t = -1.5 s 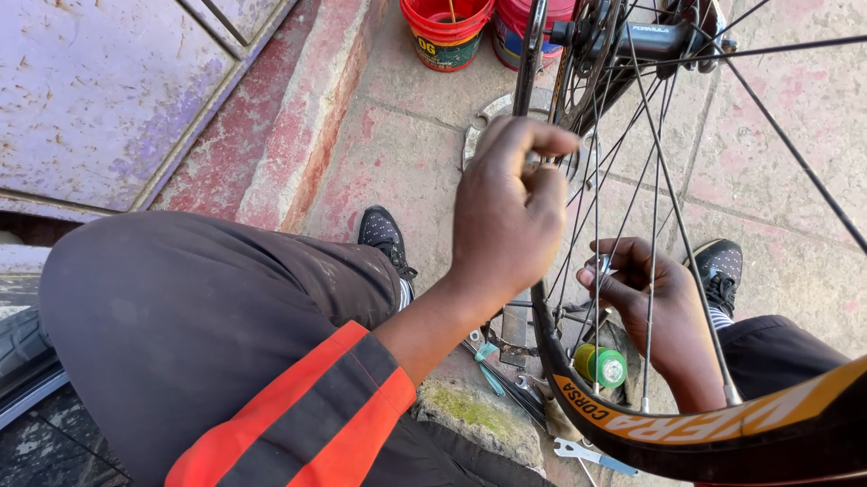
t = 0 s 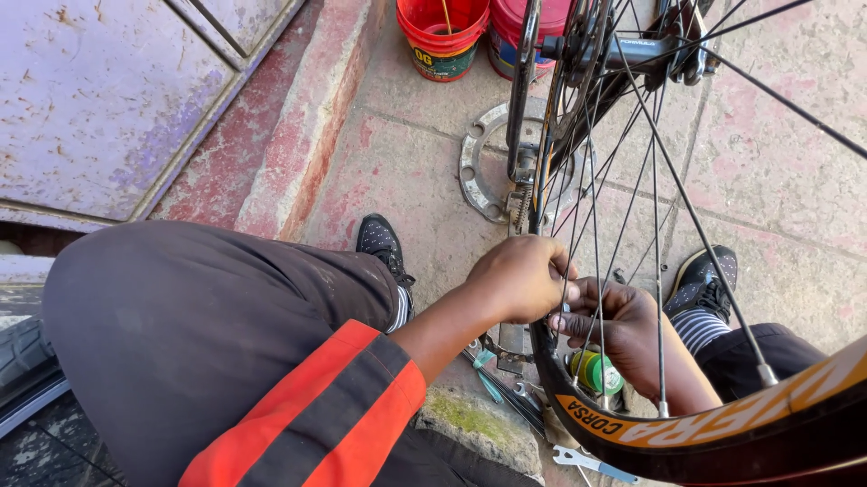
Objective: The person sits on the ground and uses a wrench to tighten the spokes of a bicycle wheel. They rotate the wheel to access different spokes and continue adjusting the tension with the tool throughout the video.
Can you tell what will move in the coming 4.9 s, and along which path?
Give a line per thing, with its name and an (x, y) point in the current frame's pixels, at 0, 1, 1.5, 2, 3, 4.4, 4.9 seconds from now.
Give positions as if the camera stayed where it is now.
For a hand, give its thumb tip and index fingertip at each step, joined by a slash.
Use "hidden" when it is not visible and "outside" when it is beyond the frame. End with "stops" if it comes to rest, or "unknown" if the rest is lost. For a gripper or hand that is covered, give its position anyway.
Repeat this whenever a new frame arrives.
black bicycle wheel with yellow rim tape: (634, 54) (639, 50) (639, 51) (635, 55) (615, 59) (628, 56) (629, 56)
small round metal spoke wrench: (564, 314) (565, 308) (560, 307) (576, 276) (609, 260) (600, 263) (591, 269)
left hand: (567, 295)/(563, 282) (567, 298)/(549, 295) (553, 258)/(561, 260) (574, 242)/(575, 248) (527, 220)/(522, 217) (510, 185)/(508, 192) (547, 195)/(543, 206)
right hand: (563, 325)/(559, 308) (564, 306)/(560, 307) (558, 304)/(561, 289) (578, 284)/(588, 266) (606, 257)/(619, 245) (594, 250)/(599, 240) (585, 254)/(587, 247)

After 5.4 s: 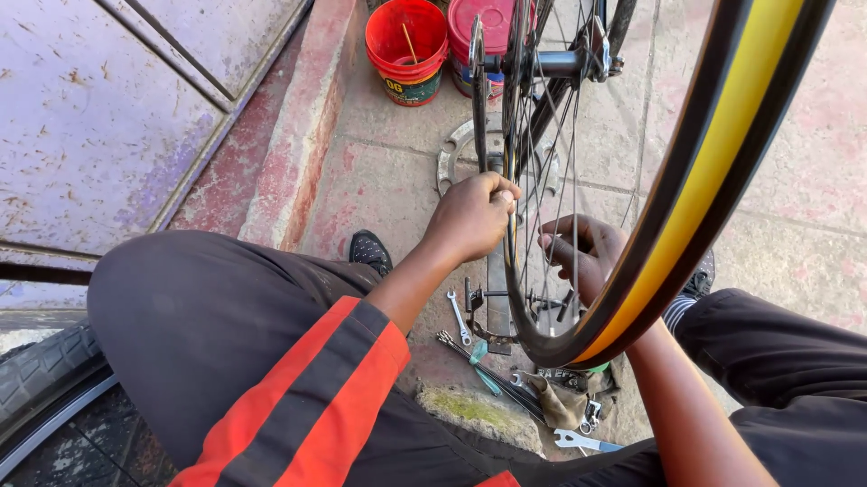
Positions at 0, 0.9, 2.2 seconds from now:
left hand: (504, 197)/(517, 202) (508, 205)/(514, 207) (504, 217)/(522, 208)

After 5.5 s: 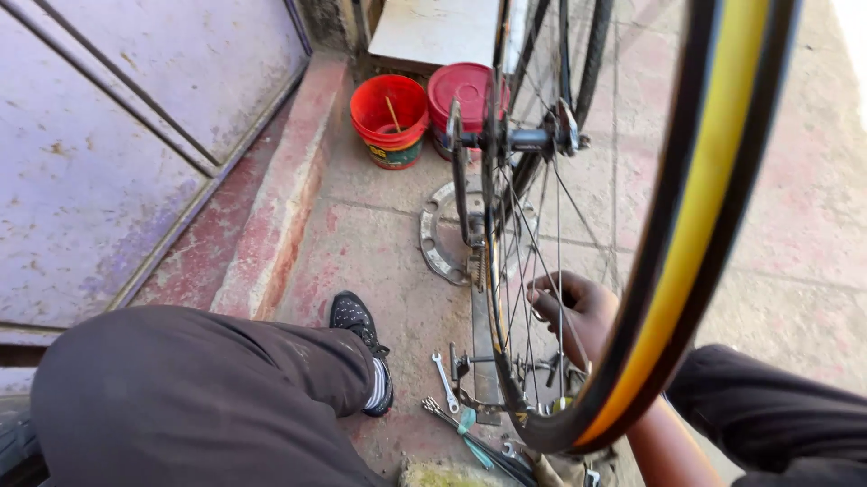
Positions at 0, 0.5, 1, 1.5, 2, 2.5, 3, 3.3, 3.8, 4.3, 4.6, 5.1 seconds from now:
right hand: (532, 297)/(534, 294) (535, 295)/(539, 289) (535, 294)/(538, 289) (539, 301)/(541, 296) (536, 304)/(537, 301) (536, 308)/(535, 305) stops

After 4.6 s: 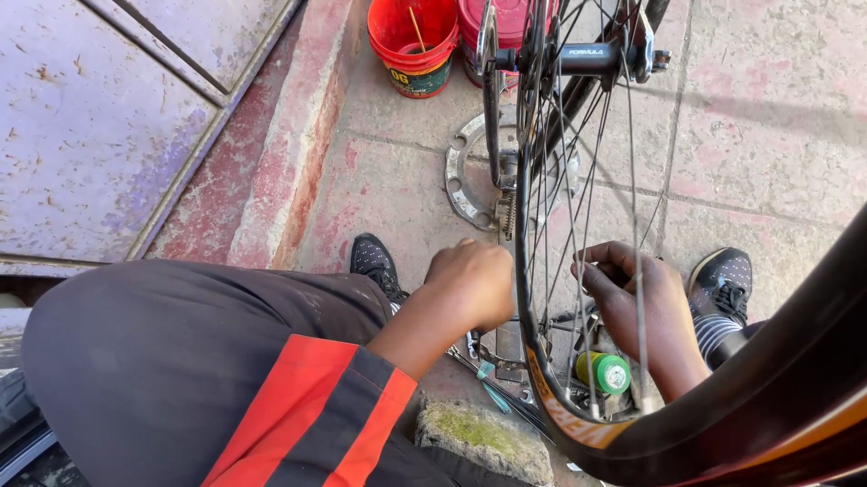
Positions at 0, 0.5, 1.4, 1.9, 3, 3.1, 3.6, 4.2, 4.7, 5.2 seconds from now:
left hand: (494, 292)/(488, 299) (489, 318)/(490, 322) (493, 316)/(493, 319) (518, 224)/(520, 208) (574, 172)/(554, 216) (575, 170)/(560, 211) (556, 210)/(558, 231) (537, 226)/(537, 205) (538, 228)/(541, 219) (538, 232)/(545, 229)

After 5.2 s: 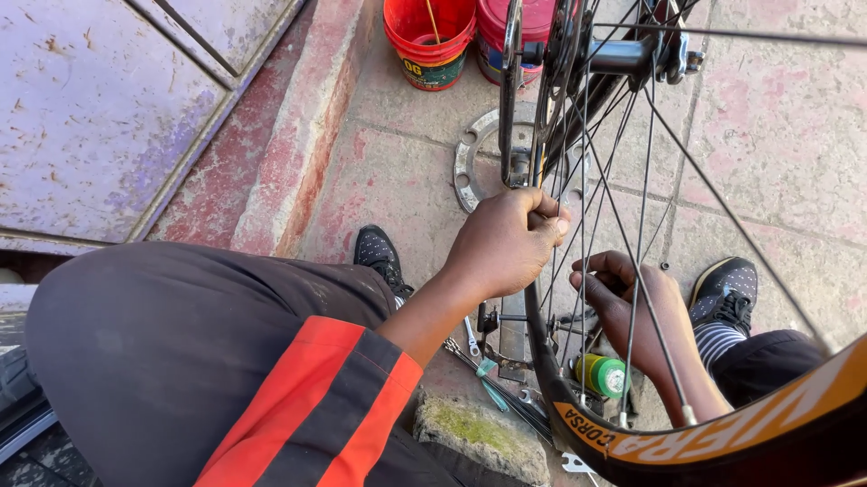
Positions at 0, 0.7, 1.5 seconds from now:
small round metal spoke wrench: (580, 285) (577, 283) (559, 304)
left hand: (554, 229)/(560, 227) (550, 237)/(556, 234) (554, 270)/(559, 253)
right hand: (579, 284)/(579, 277) (579, 285)/(577, 277) (562, 307)/(556, 293)

